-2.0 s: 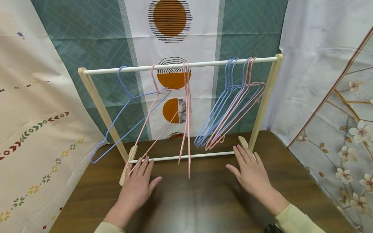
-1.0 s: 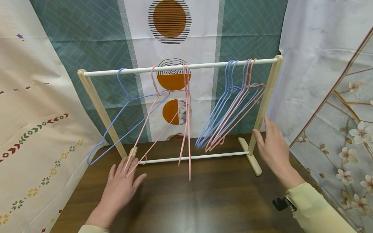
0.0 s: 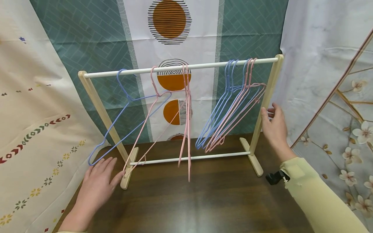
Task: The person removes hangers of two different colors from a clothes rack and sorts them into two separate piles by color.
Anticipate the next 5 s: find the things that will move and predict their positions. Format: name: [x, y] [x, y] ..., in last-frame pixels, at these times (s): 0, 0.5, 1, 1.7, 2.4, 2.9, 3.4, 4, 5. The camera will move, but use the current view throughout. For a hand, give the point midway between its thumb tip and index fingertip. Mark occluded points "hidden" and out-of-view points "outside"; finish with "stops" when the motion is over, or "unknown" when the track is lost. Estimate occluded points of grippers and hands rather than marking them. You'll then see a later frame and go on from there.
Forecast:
blue clothes hanger: [128, 118] [128, 118] [128, 118] [128, 118] [131, 120] [129, 118] [124, 114] [114, 117] [109, 129]
left hand: [118, 166] [110, 163] [92, 156] [98, 140] [119, 142] [113, 139] [105, 137] [94, 143] [84, 158]
right hand: [268, 104] [262, 103] stops

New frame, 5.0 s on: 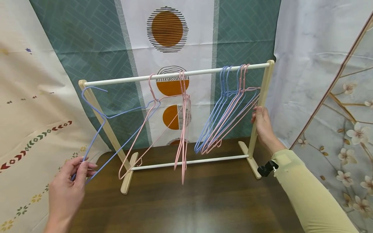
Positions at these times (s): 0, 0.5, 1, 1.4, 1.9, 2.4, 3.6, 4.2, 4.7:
blue clothes hanger: [110, 134] [125, 152] [143, 170] [153, 184] [149, 190] [147, 193] [146, 201] stops
left hand: [85, 161] [100, 175] [115, 189] [123, 197] [118, 201] [114, 203] [112, 208] [112, 189] [108, 162]

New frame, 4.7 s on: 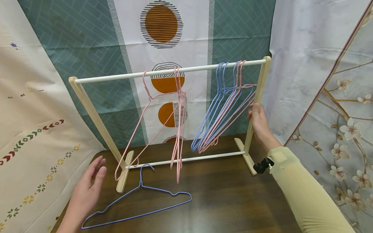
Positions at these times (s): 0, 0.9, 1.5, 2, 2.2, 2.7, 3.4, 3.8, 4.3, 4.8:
pink hanger with small hooks: [148, 123] [148, 123] [148, 123] [147, 121] [146, 121] [141, 115] [127, 114] [117, 120] [110, 134] [119, 150]
left hand: [102, 162] [123, 151] [127, 154] [123, 153] [122, 151] [117, 149] [95, 157] [82, 164] [72, 178] [78, 194]

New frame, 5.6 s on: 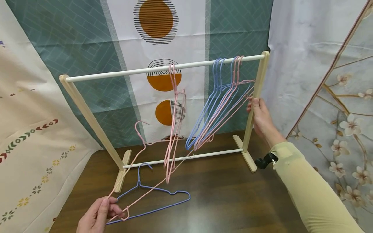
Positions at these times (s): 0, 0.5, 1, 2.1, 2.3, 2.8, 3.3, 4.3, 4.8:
pink hanger with small hooks: [148, 167] [178, 167] [197, 165] [228, 162] [230, 162] [234, 164] [236, 168] [236, 172] [235, 173]
left hand: [109, 201] [135, 188] [156, 176] [196, 165] [199, 165] [202, 165] [204, 171] [204, 180] [197, 168]

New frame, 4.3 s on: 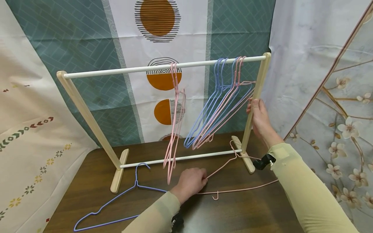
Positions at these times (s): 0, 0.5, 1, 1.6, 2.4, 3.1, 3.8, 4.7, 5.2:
pink clothes hanger: [175, 118] [175, 118] [175, 118] [175, 118] [175, 118] [173, 117] [167, 111] [150, 104] [143, 114]
left hand: [203, 180] [196, 169] [180, 154] [167, 137] [172, 140] [165, 142] [153, 139] [132, 137] [118, 149]

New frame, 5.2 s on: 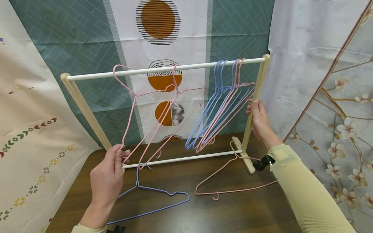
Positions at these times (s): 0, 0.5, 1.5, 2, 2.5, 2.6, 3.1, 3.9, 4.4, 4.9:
pink clothes hanger: [144, 115] [140, 120] [152, 139] [166, 151] [187, 158] [190, 159] [208, 161] [231, 161] [237, 164] [239, 167]
left hand: [120, 150] [113, 153] [124, 167] [140, 169] [157, 171] [160, 170] [179, 170] [205, 168] [213, 170] [216, 171]

